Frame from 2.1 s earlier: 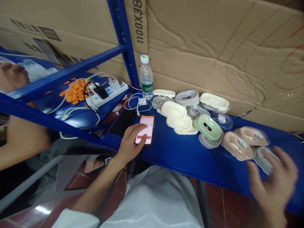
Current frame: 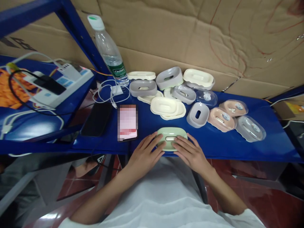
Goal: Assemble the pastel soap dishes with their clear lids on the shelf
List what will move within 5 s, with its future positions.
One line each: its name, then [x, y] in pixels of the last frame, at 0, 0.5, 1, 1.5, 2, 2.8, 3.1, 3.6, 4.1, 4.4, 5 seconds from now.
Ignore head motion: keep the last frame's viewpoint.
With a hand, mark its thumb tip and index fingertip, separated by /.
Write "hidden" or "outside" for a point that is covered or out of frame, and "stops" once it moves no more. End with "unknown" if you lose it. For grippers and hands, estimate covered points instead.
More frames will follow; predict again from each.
green soap dish insert: [171, 137] [172, 139] [171, 138] [171, 138] [170, 139] [171, 140] [226, 145] [242, 126] [246, 125] stops
clear lid with sticker: [207, 98] [207, 98] [206, 97] [219, 98] [171, 137] [172, 139] [227, 144] [243, 125] [247, 123] stops
cream soap dish base: [198, 78] [198, 78] [198, 78] [198, 78] [198, 78] [198, 78] [198, 78] [198, 78] [198, 78] [198, 78] [178, 123]
left hand: [162, 151]/[165, 145] [163, 150]/[165, 143] [163, 150]/[165, 144] [164, 150]/[165, 143] [161, 149]/[160, 133] [164, 152]/[160, 133] [159, 148]/[162, 134] [161, 149]/[164, 142] [160, 149]/[164, 145] [161, 149]/[164, 145] [160, 148]/[163, 137]
right hand: [176, 153]/[170, 146] [204, 100]/[203, 98] [209, 97]/[214, 87] [219, 102]/[221, 94] [176, 150]/[173, 133] [176, 152]/[175, 135] [221, 153]/[240, 142] [235, 131]/[250, 123] [217, 118]/[218, 111] [196, 111]/[195, 100] [168, 136]/[162, 131]

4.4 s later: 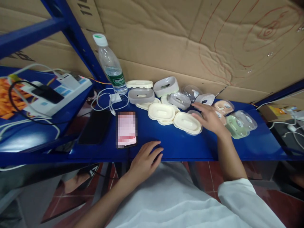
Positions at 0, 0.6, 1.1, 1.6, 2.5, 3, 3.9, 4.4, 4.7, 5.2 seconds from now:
cream soap dish base: [187, 123] [176, 127] [165, 142] [160, 143] hidden hidden hidden hidden hidden hidden
grey soap dish insert: [195, 114] [195, 114] [191, 127] [182, 131] [163, 140] [161, 140] [161, 143] [169, 146] [239, 111] [239, 114]
clear lid with sticker: [192, 93] [192, 93] [192, 93] [192, 93] [192, 93] [195, 89] [162, 141] [170, 144] [240, 109] [240, 113]
left hand: [160, 154]/[163, 150] [159, 153]/[162, 142] [160, 154]/[158, 153] [154, 153]/[157, 141] [159, 152]/[159, 139] [160, 152]/[154, 132] [161, 154]/[152, 131] [163, 156]/[157, 135] [160, 153]/[162, 139] [161, 153]/[164, 148]
right hand: [192, 116]/[190, 106] [167, 141]/[161, 136] [185, 124]/[194, 118] [189, 146]/[183, 136] [182, 127]/[178, 116] [189, 102]/[199, 78] [163, 155]/[155, 138] [173, 157]/[168, 137] [229, 115]/[243, 103] [213, 114]/[216, 103]

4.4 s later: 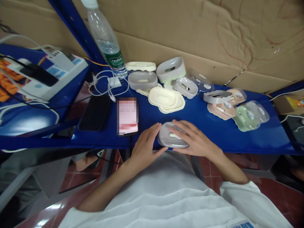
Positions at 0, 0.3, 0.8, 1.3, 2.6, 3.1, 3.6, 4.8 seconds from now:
grey soap dish insert: [173, 136] [253, 101] [254, 105] stops
clear lid with sticker: [174, 134] [255, 100] [256, 103] stops
grey soap dish insert: [218, 97] [218, 97] [218, 97] [199, 112] [203, 121] [198, 119] [173, 132] [169, 130]
cream soap dish base: [164, 98] [164, 98] [164, 98] [164, 98] [167, 98] [163, 100] [170, 143] hidden
clear lid with sticker: [201, 82] [201, 82] [201, 82] [201, 82] [201, 82] [201, 82] [201, 82] [204, 89]
left hand: [165, 146]/[160, 124] [163, 142]/[165, 129] [164, 142]/[167, 137] [163, 142]/[167, 135] [155, 104]/[160, 104] [154, 110]/[159, 110] [163, 144]/[166, 133] [161, 141]/[161, 127]
right hand: [176, 147]/[171, 127] [241, 105]/[259, 93] [223, 104]/[228, 92] [205, 104]/[197, 104] [204, 135]/[202, 124] [198, 132]/[196, 122] [177, 146]/[168, 136] [193, 101]/[202, 81]

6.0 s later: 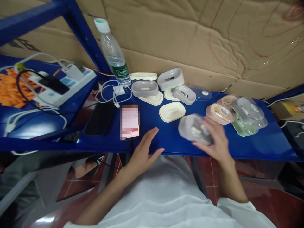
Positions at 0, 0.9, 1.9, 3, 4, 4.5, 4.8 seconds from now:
grey soap dish insert: [195, 130] [225, 107] [228, 108] stops
clear lid with sticker: [197, 129] [227, 105] [230, 106] stops
cream soap dish base: [172, 111] [172, 111] [171, 126] [168, 130] hidden hidden hidden
grey soap dish insert: [184, 95] [184, 95] [173, 112] [167, 120] [168, 125] stops
clear lid with sticker: hidden hidden [188, 92] [188, 92] [191, 105] [167, 121] [167, 122]
left hand: [162, 148]/[159, 129] [160, 146]/[163, 140] [166, 132]/[168, 122] [163, 134]/[166, 125] [165, 136]/[164, 125] [166, 135]/[155, 115] [165, 135]/[157, 116]
right hand: [195, 140]/[205, 120] [216, 111]/[229, 97] [183, 121]/[174, 117] [172, 134]/[168, 129] [186, 110]/[188, 99] [175, 135]/[169, 122] [175, 135]/[168, 124]

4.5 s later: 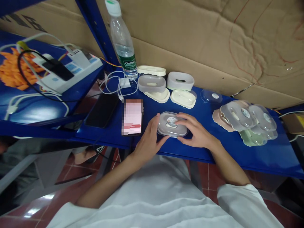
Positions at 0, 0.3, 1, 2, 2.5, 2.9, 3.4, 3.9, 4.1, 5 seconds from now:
grey soap dish insert: [172, 125] [172, 125] [178, 128] [225, 135] [230, 136] stops
clear lid with sticker: [172, 122] [172, 123] [178, 125] [227, 133] [231, 134] stops
clear lid with sticker: [212, 97] [212, 97] [212, 97] [212, 97] [213, 96] [212, 98] [207, 103] [204, 109] [192, 120] [187, 118]
cream soap dish base: [159, 96] [159, 96] [159, 96] [159, 96] [159, 96] [159, 96] [159, 96] [159, 96] [159, 96] [167, 107]
left hand: [168, 136]/[160, 114] [168, 136]/[161, 115] [168, 136]/[164, 117] [166, 136]/[168, 124] [166, 137]/[169, 126] [167, 137]/[169, 128] [167, 137]/[169, 128] [167, 131]/[170, 120] [164, 117]/[167, 105] [161, 112]/[165, 107]
right hand: [178, 137]/[173, 123] [177, 137]/[172, 125] [180, 143]/[178, 128] [222, 145]/[233, 134] [197, 111]/[203, 99] [195, 106]/[201, 96] [194, 108]/[198, 101] [193, 110]/[195, 106] [188, 115]/[185, 112] [184, 125]/[184, 109]

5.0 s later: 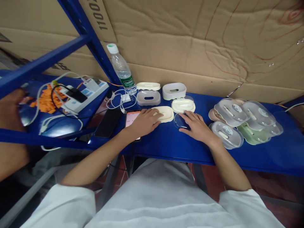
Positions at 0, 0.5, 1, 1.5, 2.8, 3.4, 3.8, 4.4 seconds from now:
clear lid with sticker: [182, 122] [181, 121] [193, 119] [186, 119] [163, 130] [185, 126] [188, 123] [198, 111]
grey soap dish insert: [149, 98] [158, 103] [163, 117] [164, 133] [163, 132] [183, 129] [187, 126] [196, 113]
grey insert nested on green insert: [174, 91] [174, 91] [174, 91] [174, 91] [174, 91] [174, 91] [171, 89] [157, 97]
left hand: [158, 119]/[162, 114] [155, 110]/[156, 106] [159, 127]/[163, 120] [159, 142]/[163, 136] [162, 142]/[155, 125] [160, 124]/[171, 116] [176, 110]/[181, 102] [176, 115]/[180, 104]
right hand: [181, 129]/[179, 114] [177, 127]/[173, 113] [176, 128]/[168, 118] [184, 130]/[182, 113] [167, 143]/[162, 124] [169, 140]/[165, 126] [176, 135]/[169, 125] [193, 121]/[186, 111]

